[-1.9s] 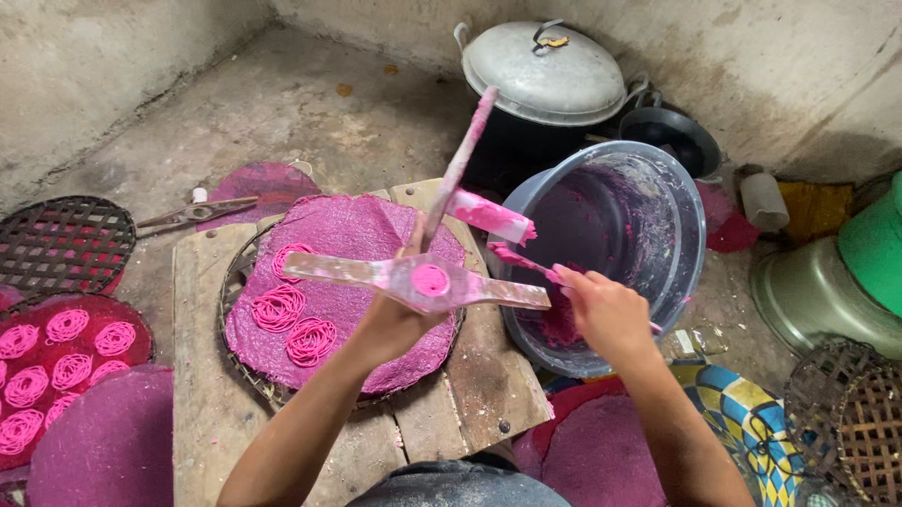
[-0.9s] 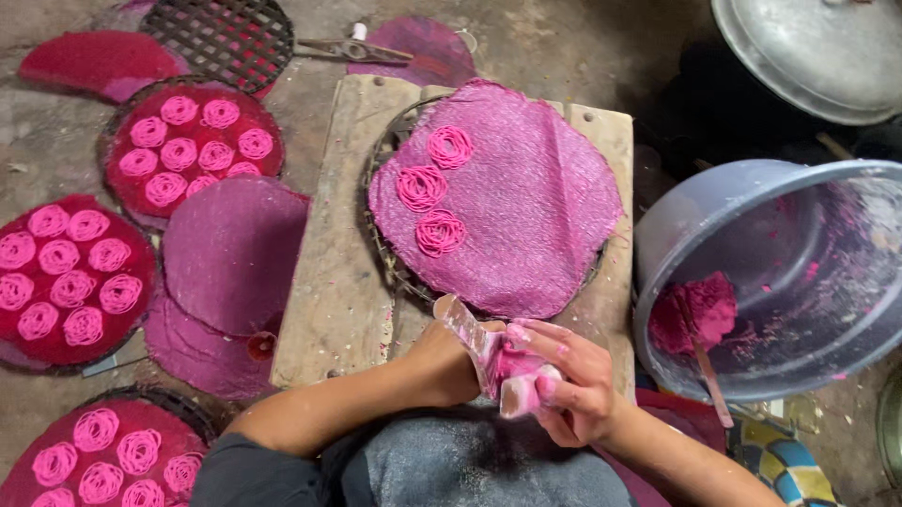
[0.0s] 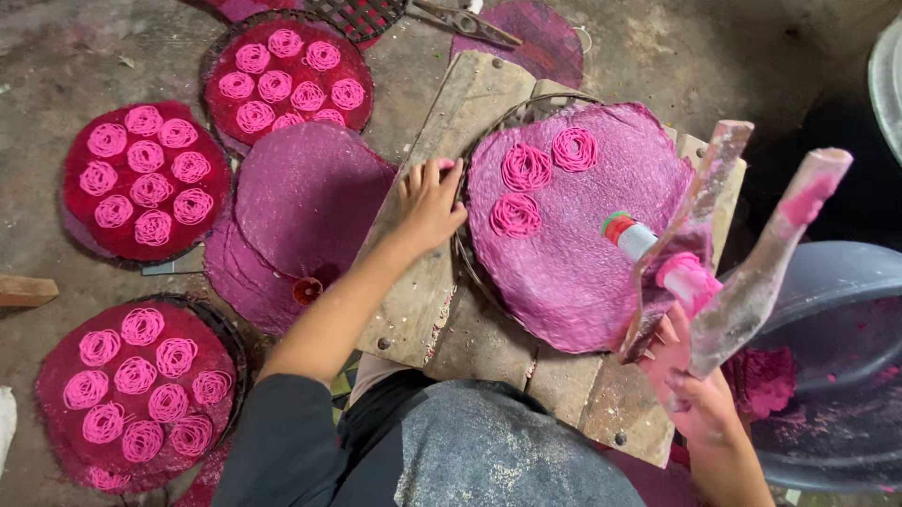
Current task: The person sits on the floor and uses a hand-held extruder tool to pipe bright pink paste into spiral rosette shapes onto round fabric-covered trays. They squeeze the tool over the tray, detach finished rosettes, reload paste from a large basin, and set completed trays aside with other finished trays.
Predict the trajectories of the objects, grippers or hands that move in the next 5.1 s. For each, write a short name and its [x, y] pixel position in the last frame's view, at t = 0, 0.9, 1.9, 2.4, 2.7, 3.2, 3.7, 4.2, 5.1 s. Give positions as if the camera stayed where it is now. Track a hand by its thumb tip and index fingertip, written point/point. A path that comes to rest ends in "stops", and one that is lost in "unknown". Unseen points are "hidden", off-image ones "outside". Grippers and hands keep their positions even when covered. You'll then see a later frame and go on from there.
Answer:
hand-held metal paste extruder: [686, 279] [563, 217] [584, 215] [608, 221] [624, 182] [619, 160] [634, 171] [671, 179] [681, 177]
left hand: [466, 204]/[463, 153] [489, 97]/[510, 86] [535, 148]/[553, 174] [532, 138]/[569, 127] [547, 45]/[583, 66] [548, 30]/[585, 49] [585, 61]/[635, 106] [620, 138]/[626, 124] [637, 50]/[666, 78]
right hand: [666, 382]/[661, 295] [639, 251]/[610, 267] [644, 246]/[618, 255] [688, 255]/[633, 282] [673, 214]/[642, 247] [668, 196]/[651, 236] [686, 197]/[662, 213] [718, 214]/[680, 225] [721, 205]/[690, 224]

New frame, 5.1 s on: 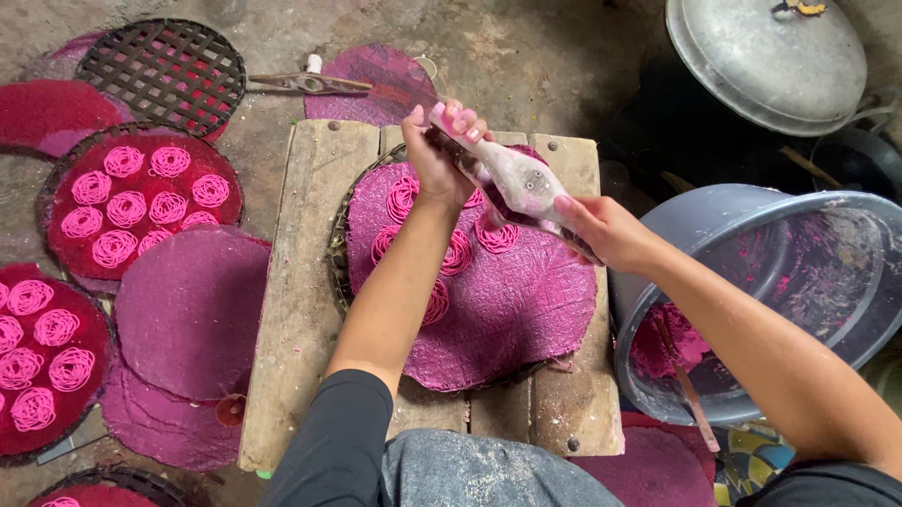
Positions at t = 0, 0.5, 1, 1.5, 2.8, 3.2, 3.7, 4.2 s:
hand-held metal paste extruder: [517, 186] [536, 190] [558, 167] [539, 137] [574, 123] [538, 219] outside [604, 494]
left hand: [418, 88]/[454, 106] [477, 119]/[522, 153] [517, 174]/[510, 152] [464, 24]/[478, 59] [544, 113]/[545, 121] [563, 267]/[581, 243] outside/[490, 494] [535, 501]/[571, 487]
right hand: [565, 197]/[553, 218] [586, 201]/[570, 212] [603, 188]/[587, 211] [580, 152]/[572, 171] [607, 138]/[606, 160] [605, 273]/[601, 252] outside outside

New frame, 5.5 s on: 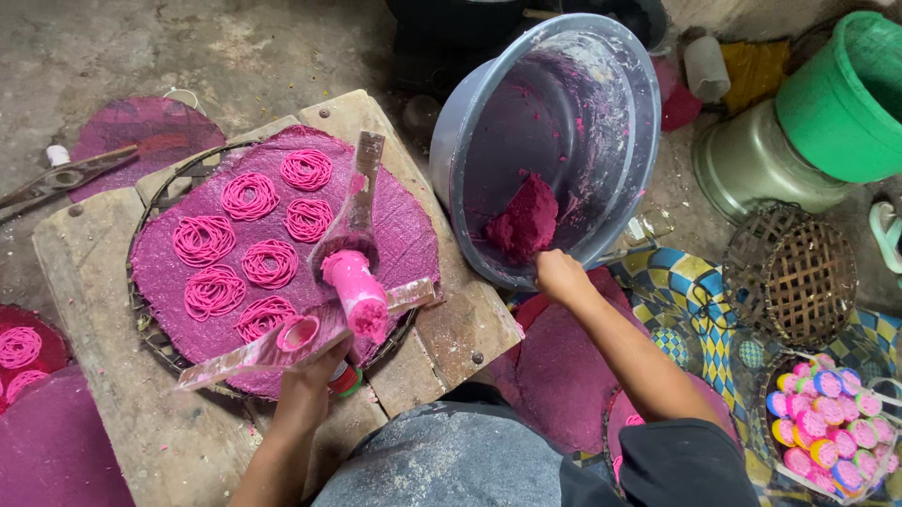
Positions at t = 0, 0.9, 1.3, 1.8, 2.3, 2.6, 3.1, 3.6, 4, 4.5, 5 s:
hand-held metal paste extruder: [335, 296] [354, 274] [218, 286] [211, 259] [271, 277] [224, 303] [203, 285] [255, 240] [276, 239] [351, 337] [334, 338]
paste-covered spatula: [544, 253] [443, 240] [369, 246] [323, 251] [348, 250] [362, 254] [356, 252] [348, 248] [558, 183] [551, 244] [551, 244]
left hand: [343, 339]/[350, 337] [360, 300]/[333, 248] [261, 300]/[211, 259] [234, 278]/[179, 246] [289, 284]/[241, 239] [270, 316]/[228, 271] [245, 298]/[191, 258] [274, 258]/[227, 236] [295, 273]/[296, 273] [366, 373]/[359, 335] [373, 363]/[374, 339]
right hand: [536, 268]/[533, 265] [458, 262]/[437, 246] [371, 276]/[339, 258] [338, 285]/[302, 256] [326, 285]/[333, 270] [363, 278]/[329, 255] [358, 273]/[318, 251] [369, 274]/[336, 241] [546, 212]/[562, 174] [417, 294]/[411, 213] [384, 339]/[338, 264]

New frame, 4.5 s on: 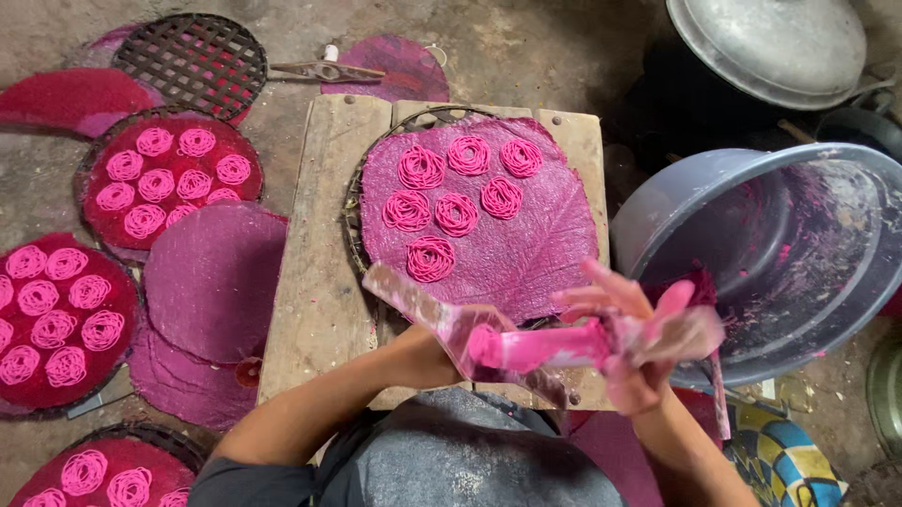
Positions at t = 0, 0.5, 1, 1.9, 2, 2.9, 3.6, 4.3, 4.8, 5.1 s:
hand-held metal paste extruder: [514, 345] [496, 335] [528, 287] [511, 247] [509, 237] [529, 231] [505, 193] [545, 181] [568, 261] [561, 261]
left hand: [497, 379]/[507, 343] [507, 375]/[520, 355] [411, 198]/[462, 167] [403, 165]/[423, 162] [409, 156]/[437, 150] [421, 128]/[477, 121] [417, 97]/[441, 100] [492, 161]/[506, 173] [467, 148]/[519, 155] [487, 157]/[511, 180]
right hand: [609, 351]/[655, 282] [558, 370]/[541, 280] [612, 284]/[566, 327] [568, 263]/[565, 296] [572, 259]/[567, 282] [591, 244]/[557, 271] [558, 208]/[562, 246] [591, 203]/[574, 214] [628, 275]/[606, 312] [614, 284]/[599, 307]

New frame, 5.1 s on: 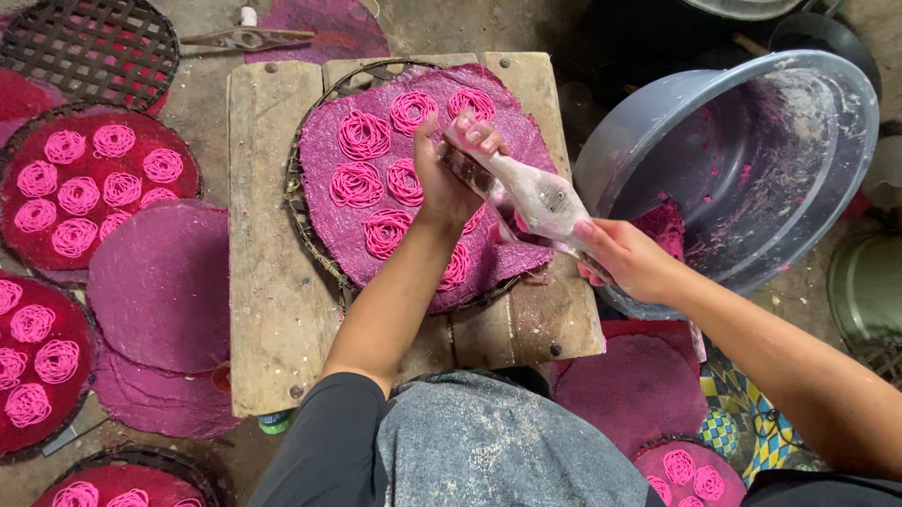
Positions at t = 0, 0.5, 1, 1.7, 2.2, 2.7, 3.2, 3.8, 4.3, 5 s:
hand-held metal paste extruder: [528, 206] [545, 209] [563, 199] [581, 207] [572, 208] [520, 320] [411, 382] [391, 284] [365, 288] [272, 292]
pink paste rosette: hidden [509, 238] [509, 238] [509, 238] [509, 238] [509, 238] [509, 238] [509, 238] [506, 235] [745, 251]
left hand: [433, 103]/[463, 125] [442, 114]/[472, 131] [504, 150]/[537, 170] [516, 90]/[535, 114] [528, 95]/[534, 123] [558, 334]/[567, 312] [391, 351]/[393, 341] [385, 333]/[395, 326] [365, 340]/[366, 330] [301, 338]/[300, 326]
right hand: [586, 222]/[574, 248] [593, 218]/[581, 247] [617, 216]/[595, 223] [626, 223]/[617, 268] [609, 230]/[595, 237] [603, 355]/[634, 273] [511, 386]/[515, 363] [474, 248]/[455, 226] [508, 236]/[523, 186] [706, 255]/[743, 249]

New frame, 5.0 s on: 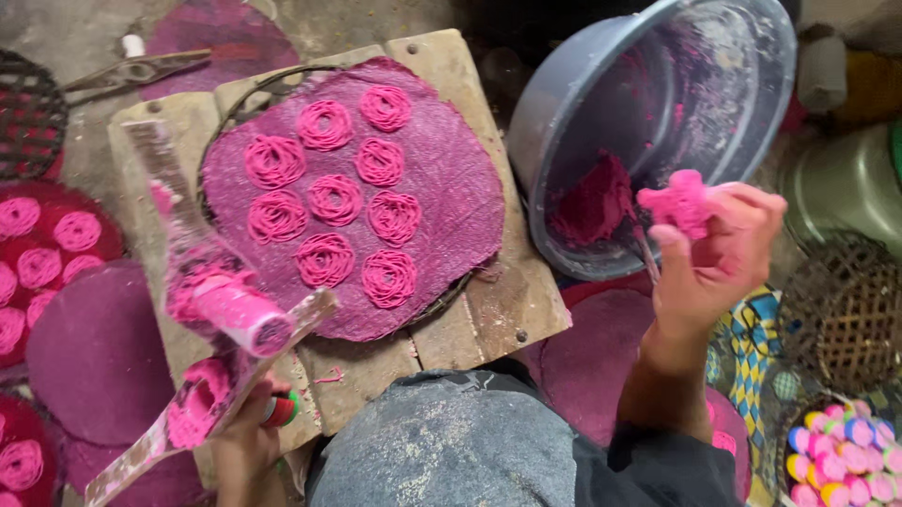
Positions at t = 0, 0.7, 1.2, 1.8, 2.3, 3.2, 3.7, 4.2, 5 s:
hand-held metal paste extruder: [218, 345] [254, 323] [255, 331] [379, 266] [331, 274] [232, 227] [289, 228] [284, 264] [409, 245]
paste-covered spatula: [644, 246] [661, 217] [615, 250] [571, 314] [377, 334] [323, 280] [325, 270] [300, 303] hidden
left hand: [263, 384]/[259, 372] [297, 359]/[295, 344] [296, 365]/[291, 343] [386, 270]/[366, 247] [355, 279]/[344, 258] [267, 245]/[187, 201] [275, 242]/[222, 191] [284, 274]/[258, 226] [403, 304]/[405, 291]
right hand: [639, 220]/[672, 206] [667, 241]/[664, 222] [615, 272]/[600, 249] [613, 295]/[577, 277] [471, 294]/[421, 262] [388, 278]/[353, 256] [383, 253]/[367, 233] [408, 267]/[375, 233] [580, 229]/[620, 162]

